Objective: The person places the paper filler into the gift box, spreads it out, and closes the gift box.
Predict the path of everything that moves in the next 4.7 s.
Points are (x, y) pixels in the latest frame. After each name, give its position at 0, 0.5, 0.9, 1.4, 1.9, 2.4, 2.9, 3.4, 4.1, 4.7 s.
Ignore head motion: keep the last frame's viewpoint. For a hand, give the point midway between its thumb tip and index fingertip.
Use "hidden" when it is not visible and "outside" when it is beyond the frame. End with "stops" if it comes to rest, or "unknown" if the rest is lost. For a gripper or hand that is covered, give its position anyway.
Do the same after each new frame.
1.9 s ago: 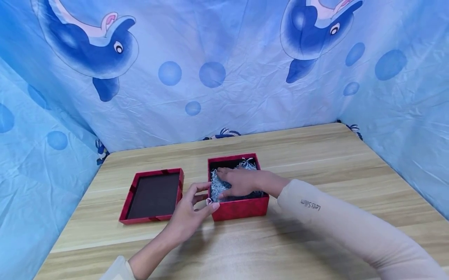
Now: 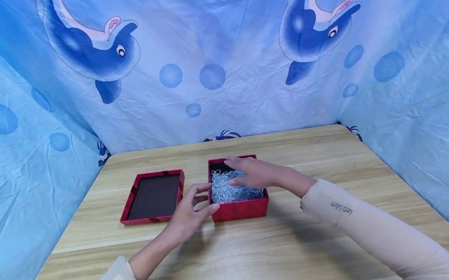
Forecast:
left hand: (210, 196) (210, 195) (210, 194) (204, 191) (189, 185) (167, 180) (137, 177) unknown
right hand: (222, 173) (222, 172) (219, 172) (214, 171) (205, 167) (192, 164) (173, 173) (164, 187) (169, 193) (169, 194)

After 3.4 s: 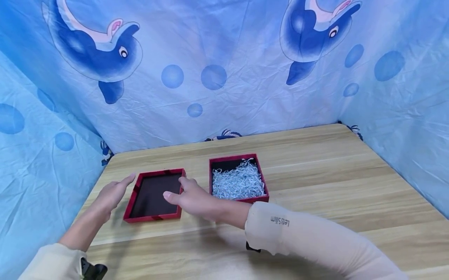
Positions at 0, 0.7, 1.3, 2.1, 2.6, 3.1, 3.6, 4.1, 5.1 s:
red gift box lid with ribbon bow: (156, 195) (156, 195) (157, 195) (157, 195) (157, 195) (154, 193) (150, 181) (159, 171) (185, 156)

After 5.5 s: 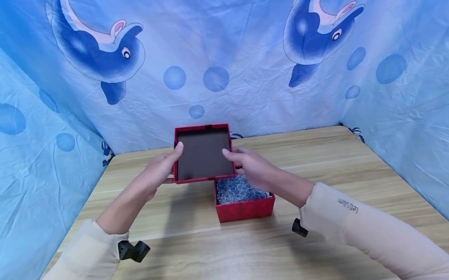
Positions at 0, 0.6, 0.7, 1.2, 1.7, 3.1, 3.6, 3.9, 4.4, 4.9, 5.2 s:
red gift box lid with ribbon bow: (204, 154) (230, 148) (233, 149) (237, 149) (235, 145) (237, 145) (239, 145) (238, 145) (240, 146) (240, 153) (240, 154)
left hand: (180, 153) (205, 149) (208, 149) (213, 150) (206, 144) (201, 142) (201, 141) (202, 140) (200, 152) (202, 161) (203, 166)
right hand: (223, 151) (251, 144) (255, 144) (260, 145) (262, 140) (269, 141) (269, 141) (265, 139) (268, 142) (271, 155) (270, 159)

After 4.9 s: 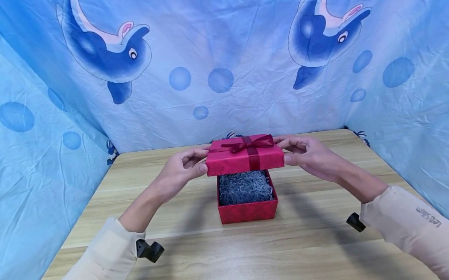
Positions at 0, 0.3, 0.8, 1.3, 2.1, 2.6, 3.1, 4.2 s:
red gift box lid with ribbon bow: (244, 154) (244, 155) (244, 157) (244, 158) (245, 164) (245, 171) (245, 177) hidden
left hand: (206, 161) (206, 166) (207, 171) (207, 172) (208, 179) (210, 187) (211, 194) unknown
right hand: (275, 156) (274, 160) (274, 162) (274, 164) (275, 173) (273, 179) (273, 187) unknown

